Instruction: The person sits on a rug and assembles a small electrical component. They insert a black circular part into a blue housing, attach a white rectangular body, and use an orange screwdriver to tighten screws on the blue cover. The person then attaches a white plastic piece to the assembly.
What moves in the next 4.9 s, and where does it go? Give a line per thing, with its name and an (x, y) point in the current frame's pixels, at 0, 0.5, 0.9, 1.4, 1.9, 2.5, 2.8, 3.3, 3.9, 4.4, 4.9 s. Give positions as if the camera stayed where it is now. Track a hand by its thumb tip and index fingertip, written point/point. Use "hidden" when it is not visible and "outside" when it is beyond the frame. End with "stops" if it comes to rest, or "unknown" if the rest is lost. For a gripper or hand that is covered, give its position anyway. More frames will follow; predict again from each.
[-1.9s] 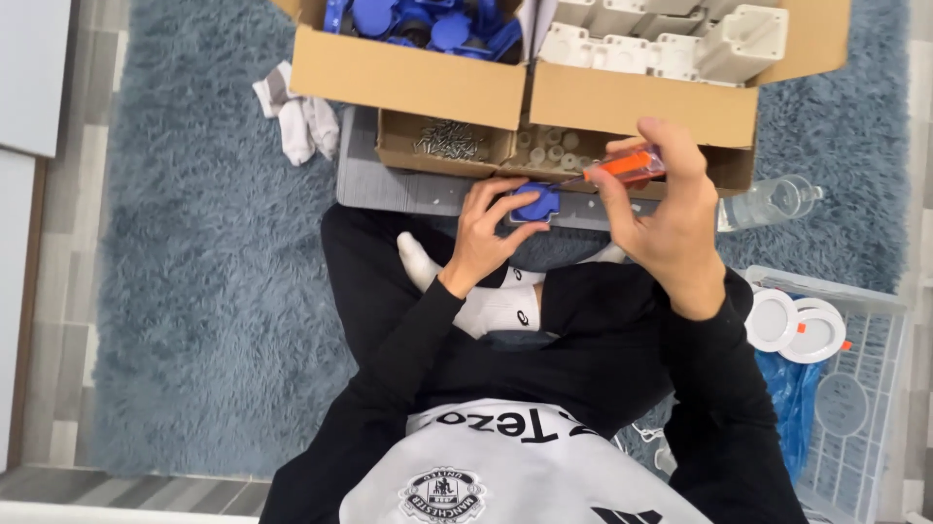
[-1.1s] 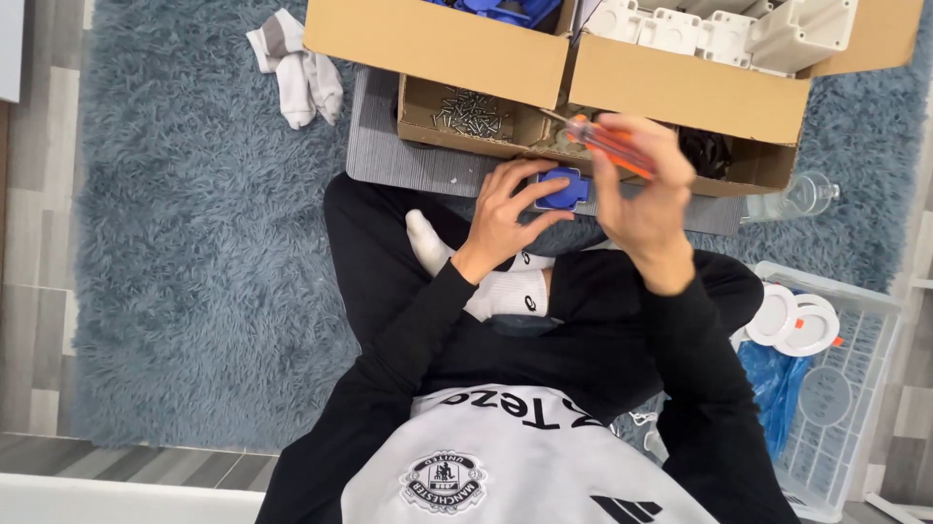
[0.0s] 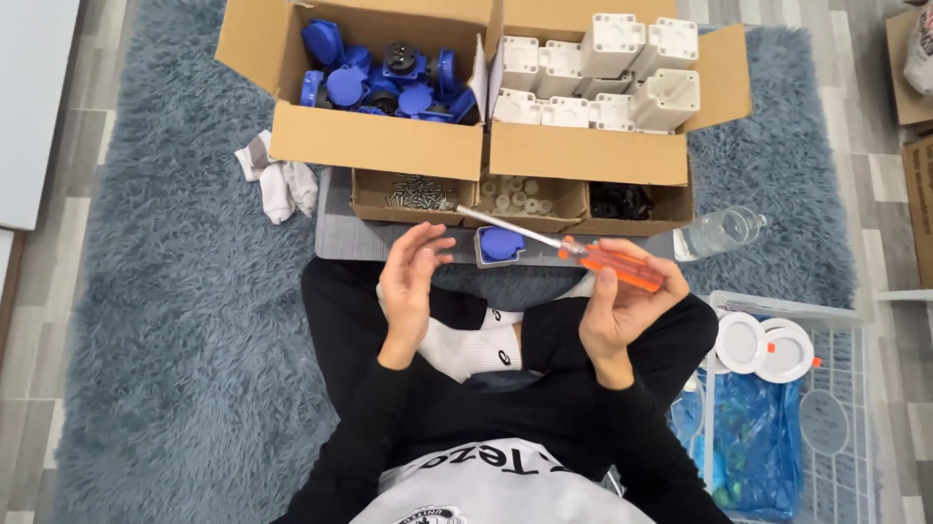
orange-handled screwdriver: (576, 252) (578, 291) (575, 296) (579, 293) (629, 234) (585, 233) (556, 237) (561, 229) (561, 233) (550, 235) (550, 232)
small metal screw: (461, 210) (450, 260) (452, 273) (459, 286) (515, 256) (509, 260) hidden hidden hidden hidden hidden
left hand: (430, 251)/(429, 222) (448, 273)/(448, 250) (451, 280)/(451, 265) (454, 286)/(459, 279) (496, 281)/(486, 236) (492, 273)/(487, 246) stops
right hand: (609, 268)/(652, 261) (621, 300)/(654, 289) (614, 304)/(644, 292) (609, 297)/(642, 279) (656, 235)/(733, 201) (595, 234)/(639, 193) (569, 244)/(570, 202) (542, 226)/(565, 175) (537, 223)/(556, 190) (569, 251)/(547, 186) (527, 231)/(543, 194)

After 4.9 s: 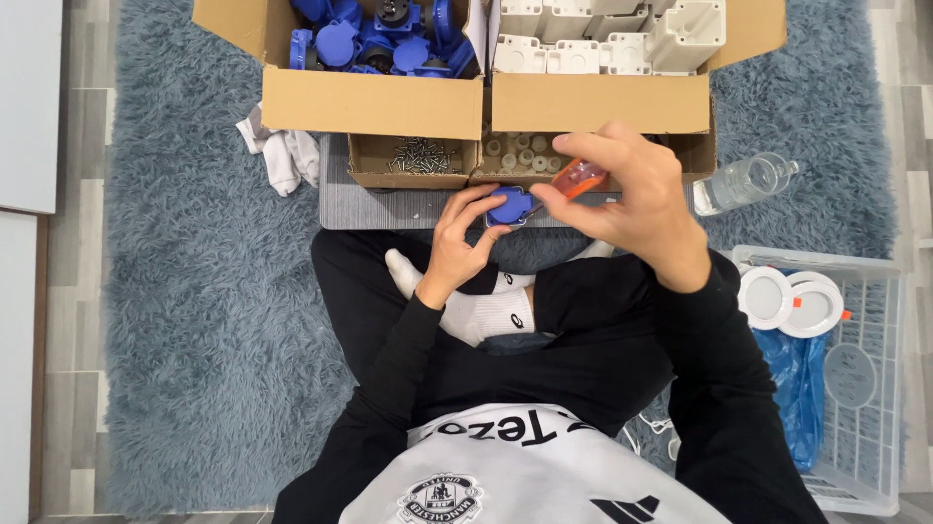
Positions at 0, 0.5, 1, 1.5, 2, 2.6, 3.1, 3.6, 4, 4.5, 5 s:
orange-handled screwdriver: (569, 183) (560, 194) (570, 180) (572, 190) (572, 183) (559, 192) (549, 204) (574, 183) (517, 171) (486, 162) (573, 184)
left hand: (509, 229)/(503, 200) (506, 227)/(501, 199) (509, 225)/(505, 196) (509, 228)/(503, 199) (510, 229)/(504, 200) (510, 229)/(505, 200) (510, 226)/(505, 197) (504, 224)/(497, 197) (510, 225)/(504, 197) (516, 221)/(510, 197) (463, 225)/(460, 205)
right hand: (543, 182)/(562, 139) (578, 216)/(548, 147) (526, 165)/(554, 127) (587, 214)/(559, 136) (519, 183)/(562, 138) (564, 214)/(541, 152) (549, 213)/(532, 178) (574, 194)/(613, 133) (521, 183)/(546, 156) (478, 168)/(484, 150) (611, 198)/(668, 186)

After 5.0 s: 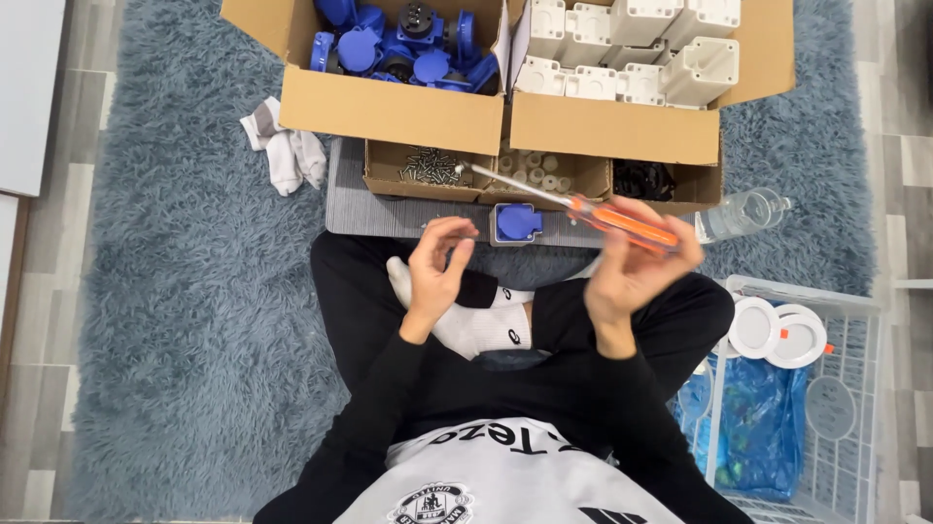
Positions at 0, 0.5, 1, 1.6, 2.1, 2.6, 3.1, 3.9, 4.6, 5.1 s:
orange-handled screwdriver: (586, 210) (600, 259) (601, 264) (594, 265) (558, 265) (486, 231) (477, 213) (535, 221) (534, 218) (533, 211)
small metal screw: (459, 169) (466, 240) (473, 244) (464, 254) (476, 251) (491, 246) (511, 241) hidden hidden hidden
left hand: (471, 239)/(470, 220) (471, 252)/(469, 225) (459, 249)/(468, 238) (458, 254)/(465, 249) (531, 292)/(530, 250) (494, 245)/(495, 201) (490, 228)/(459, 180) (525, 221)/(563, 187) (543, 223)/(566, 195) (544, 221)/(564, 181)
right hand: (621, 226)/(677, 219) (647, 270)/(691, 254) (647, 274)/(683, 258) (635, 272)/(674, 254) (559, 266)/(602, 228) (518, 253)/(551, 209) (501, 258)/(523, 225) (505, 250)/(526, 219) stops

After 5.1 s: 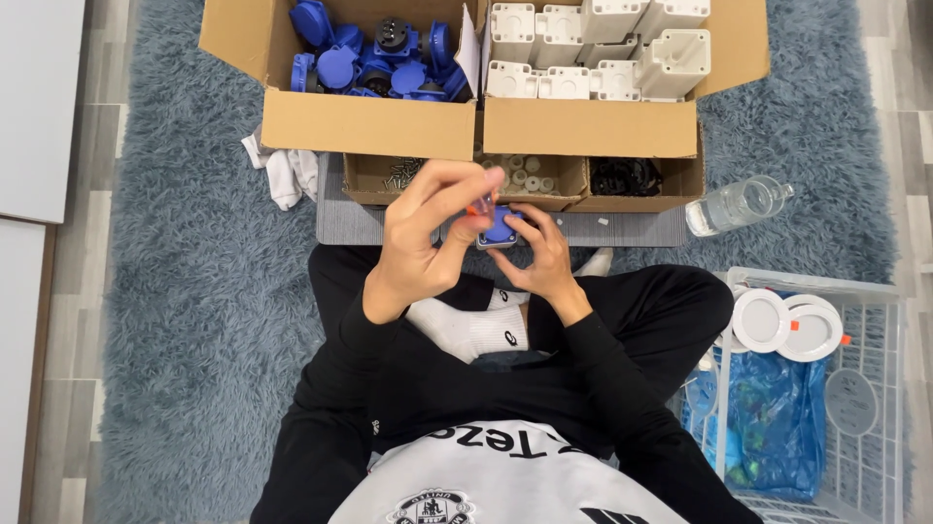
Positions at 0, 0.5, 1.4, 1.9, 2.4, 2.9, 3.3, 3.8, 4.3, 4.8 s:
orange-handled screwdriver: (480, 205) (480, 208) (486, 216) (478, 207) (473, 194) (475, 205) (467, 210) (477, 214) (490, 222) (429, 214)
left hand: (493, 214)/(507, 173) (501, 221)/(501, 170) (506, 221)/(505, 184) (493, 208)/(500, 177) (483, 203)/(492, 162) (476, 210)/(498, 178) (477, 222)/(494, 188) (474, 215)/(502, 188) (486, 227)/(513, 199) (456, 224)/(449, 194)

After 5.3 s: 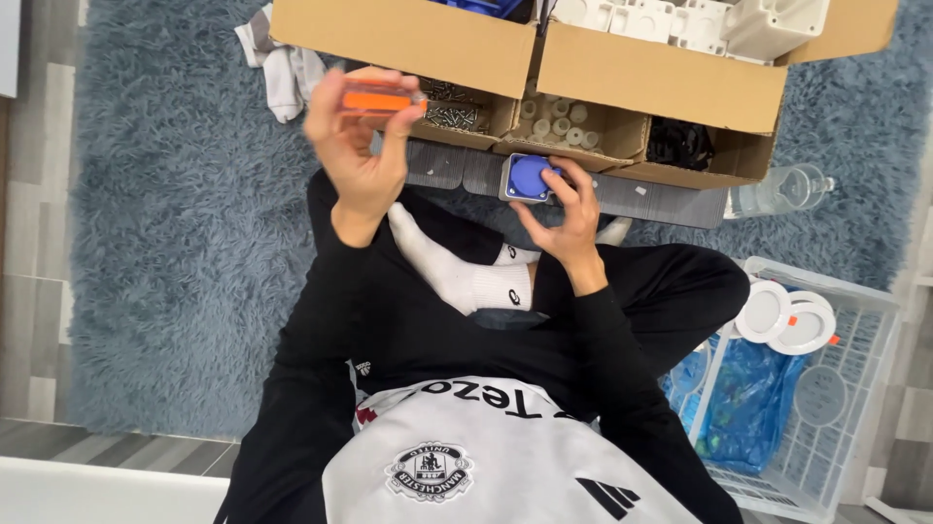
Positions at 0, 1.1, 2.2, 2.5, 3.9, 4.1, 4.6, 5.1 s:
orange-handled screwdriver: (401, 105) (385, 218) (433, 225) (432, 226) (381, 173) (393, 158) (426, 127) (475, 110)
small metal screw: hidden (553, 237) (556, 246) (562, 246) (500, 190) (498, 179) (511, 181) hidden
left hand: (418, 108)/(338, 72) (373, 218)/(244, 172) (428, 229)/(324, 175) (426, 228)/(320, 174) (394, 173)/(261, 125) (403, 159)/(277, 105) (455, 137)/(371, 63) (500, 131)/(451, 52)
right hand: (515, 200)/(546, 170) (584, 229)/(589, 194) (552, 244)/(557, 230) (563, 241)/(565, 231) (510, 200)/(518, 189) (507, 195)/(519, 198) (508, 194)/(519, 205) (508, 197)/(518, 206)

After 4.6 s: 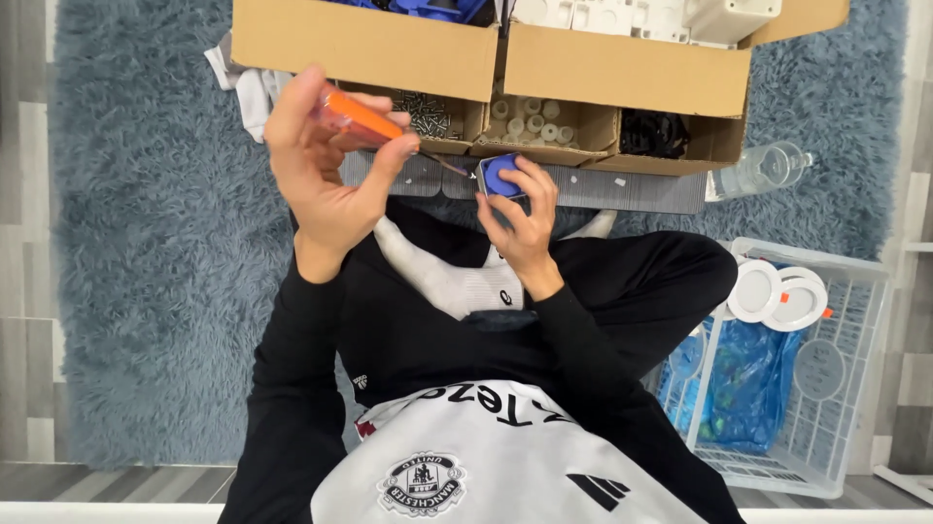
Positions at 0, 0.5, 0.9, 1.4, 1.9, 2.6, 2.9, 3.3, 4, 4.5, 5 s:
orange-handled screwdriver: (382, 131) (427, 110) (460, 97) (491, 92) (489, 89) (500, 103) (495, 92) (500, 94) (501, 94) (498, 86) (496, 87)
left hand: (414, 140)/(318, 73) (457, 129)/(393, 56) (487, 115)/(450, 26) (514, 88)/(510, 20) (518, 94)/(511, 20) (486, 84)/(521, 23) (524, 103)/(516, 18) (515, 107)/(517, 13) (502, 83)/(531, 13) (511, 93)/(525, 6) (502, 100)/(509, 8)

